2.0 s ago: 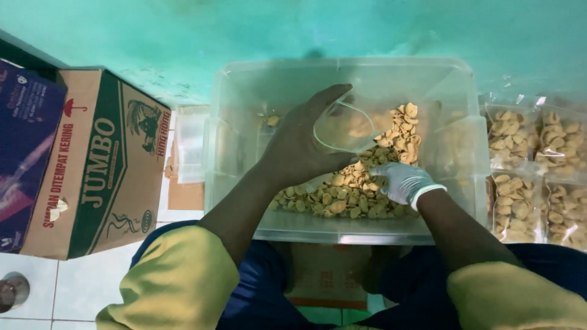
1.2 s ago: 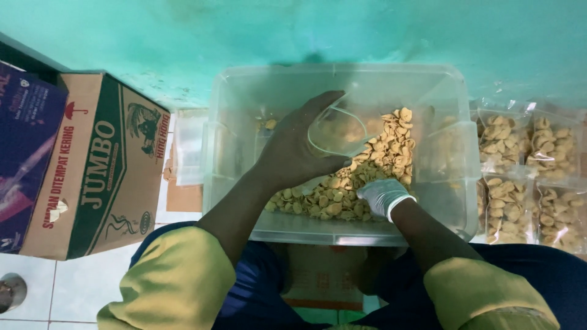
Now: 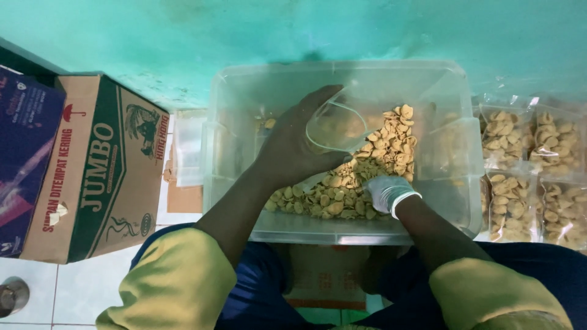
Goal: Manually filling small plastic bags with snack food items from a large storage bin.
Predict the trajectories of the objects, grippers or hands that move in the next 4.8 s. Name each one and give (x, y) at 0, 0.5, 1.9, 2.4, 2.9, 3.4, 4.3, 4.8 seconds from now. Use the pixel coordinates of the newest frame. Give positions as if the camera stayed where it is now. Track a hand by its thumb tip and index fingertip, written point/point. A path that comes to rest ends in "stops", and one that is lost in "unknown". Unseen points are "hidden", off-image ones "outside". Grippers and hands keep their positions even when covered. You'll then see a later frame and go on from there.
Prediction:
clear plastic zip bag: (337, 128) (339, 126) (342, 127) (342, 131) (345, 133) (346, 136) (342, 132) (341, 131)
handful of yellow snack chips: hidden hidden (384, 149) (470, 79) (455, 99) (471, 78) hidden hidden
left hand: (346, 151)/(336, 89) (350, 151)/(339, 85) (352, 153)/(342, 87) (349, 166)/(345, 94) (353, 168)/(350, 94) (353, 170)/(350, 97) (353, 157)/(345, 90) (351, 158)/(342, 89)
right hand: (378, 196)/(376, 197) (349, 205)/(330, 207) (378, 156)/(365, 144) (450, 103)/(485, 43) (436, 106)/(445, 88) (445, 94)/(491, 47) (398, 186)/(398, 176) (396, 205)/(402, 197)

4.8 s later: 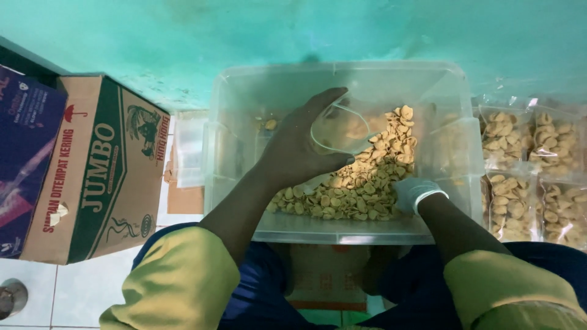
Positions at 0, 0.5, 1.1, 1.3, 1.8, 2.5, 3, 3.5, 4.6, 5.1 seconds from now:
handful of yellow snack chips: hidden hidden (397, 169) (414, 125) (439, 77) (467, 89) (360, 93) hidden hidden hidden
left hand: (350, 158)/(341, 90) (354, 158)/(343, 89) (351, 158)/(341, 91) (351, 167)/(343, 94) (351, 171)/(348, 98) (348, 170)/(350, 98) (352, 169)/(344, 98) (349, 170)/(346, 97) stops
right hand: (395, 206)/(402, 198) (400, 208)/(398, 204) (391, 167)/(385, 157) (418, 118)/(411, 104) (433, 101)/(454, 54) (446, 102)/(462, 68) (386, 131)/(400, 73) (415, 97)/(417, 71) (390, 209)/(398, 206) (386, 219)/(391, 205)

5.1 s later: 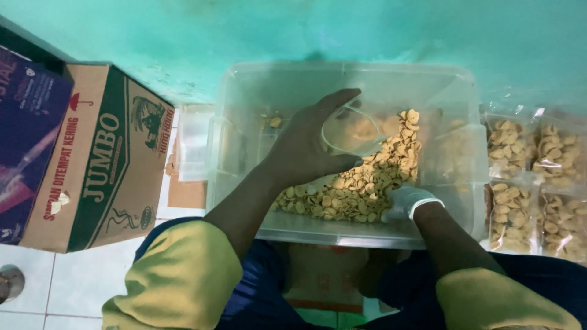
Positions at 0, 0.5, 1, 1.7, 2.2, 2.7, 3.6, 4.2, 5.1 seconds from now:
clear plastic zip bag: (351, 132) (351, 133) (350, 133) (352, 134) (353, 133) (357, 139) stops
handful of yellow snack chips: hidden hidden hidden hidden (393, 193) (486, 98) (412, 124) (409, 123) (410, 136)
left hand: (355, 167)/(355, 93) (357, 167)/(354, 95) (354, 168)/(355, 96) (358, 168)/(356, 95) (360, 167)/(359, 93) (357, 175)/(364, 102) (364, 176)/(365, 104) stops
right hand: (389, 221)/(394, 207) (393, 213)/(396, 210) (392, 218)/(394, 212) (404, 211)/(399, 211) (398, 213)/(387, 200) (477, 129)/(478, 83) (404, 154)/(399, 101) (400, 141)/(390, 105) (389, 158)/(393, 97)

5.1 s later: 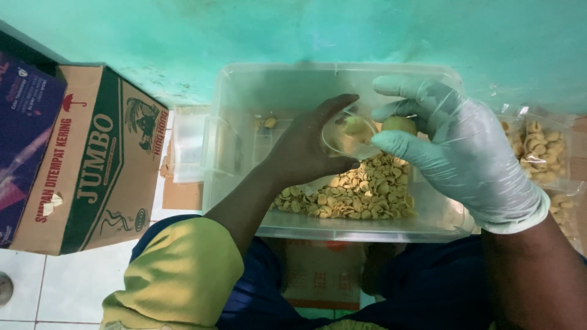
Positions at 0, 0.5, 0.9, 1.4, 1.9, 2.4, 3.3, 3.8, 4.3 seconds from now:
clear plastic zip bag: (349, 136) (349, 136) (349, 136) (348, 132) (343, 127) (337, 123) (343, 121) (345, 127) (344, 131)
handful of yellow snack chips: (398, 126) (416, 96) (385, 117) hidden hidden hidden hidden hidden hidden
left hand: (353, 171)/(355, 99) (355, 170)/(356, 99) (355, 171)/(355, 99) (355, 168)/(354, 94) (350, 162)/(346, 89) (344, 155)/(340, 89) (352, 155)/(344, 84) (348, 164)/(348, 88) (350, 167)/(351, 92)
right hand: (378, 149)/(381, 89) (411, 114)/(409, 74) (381, 144)/(385, 103) (419, 97)/(415, 74) (396, 146)/(398, 130) (393, 135)/(389, 117) (402, 168)/(399, 161) (398, 209)/(401, 209) (407, 200)/(399, 183)

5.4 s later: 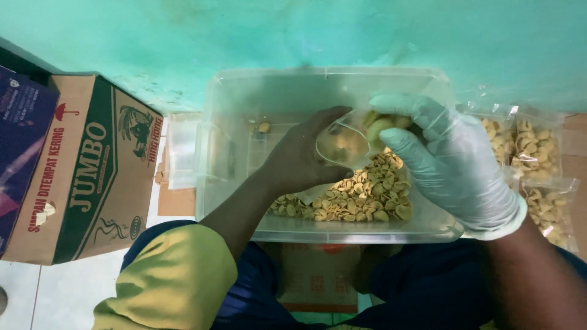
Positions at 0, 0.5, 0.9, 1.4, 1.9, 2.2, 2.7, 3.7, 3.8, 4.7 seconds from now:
clear plastic zip bag: (343, 146) (344, 145) (344, 146) (340, 143) (334, 140) stops
handful of yellow snack chips: (385, 126) (416, 115) hidden hidden hidden hidden hidden hidden hidden hidden
left hand: (348, 180)/(348, 110) (350, 181)/(349, 111) (349, 182)/(349, 111) (346, 177)/(343, 106) (343, 164)/(338, 102) stops
right hand: (376, 141)/(378, 99) (385, 131)/(393, 100) (371, 140)/(376, 97) (430, 105)/(427, 81) (381, 192)/(388, 182) (385, 206)/(383, 184) (386, 218)/(386, 194) (389, 220)/(386, 210) (390, 215)/(393, 205) (392, 213)/(399, 214)

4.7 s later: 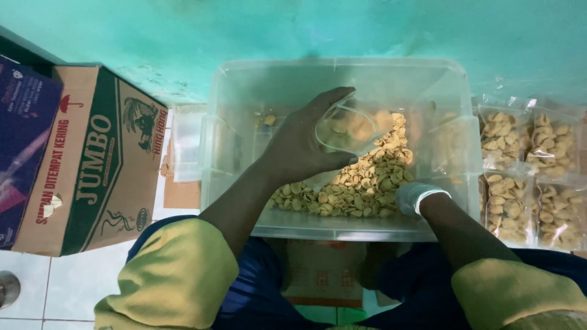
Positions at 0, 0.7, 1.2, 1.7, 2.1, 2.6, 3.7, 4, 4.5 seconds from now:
handful of yellow snack chips: hidden (393, 183) (397, 185) (405, 153) (445, 94) (405, 116) (403, 120) (405, 116) (414, 118)
left hand: (356, 158)/(350, 90) (358, 155)/(350, 85) (357, 155)/(349, 85) (359, 155)/(352, 86) (356, 167)/(355, 94) stops
right hand: (404, 209)/(411, 210) (398, 193)/(397, 189) (399, 194)/(398, 191) (400, 149)/(397, 141) (456, 100)/(447, 69) (416, 123)/(401, 97) (406, 124)/(402, 100) (418, 117)/(411, 103) (413, 118)/(410, 98)

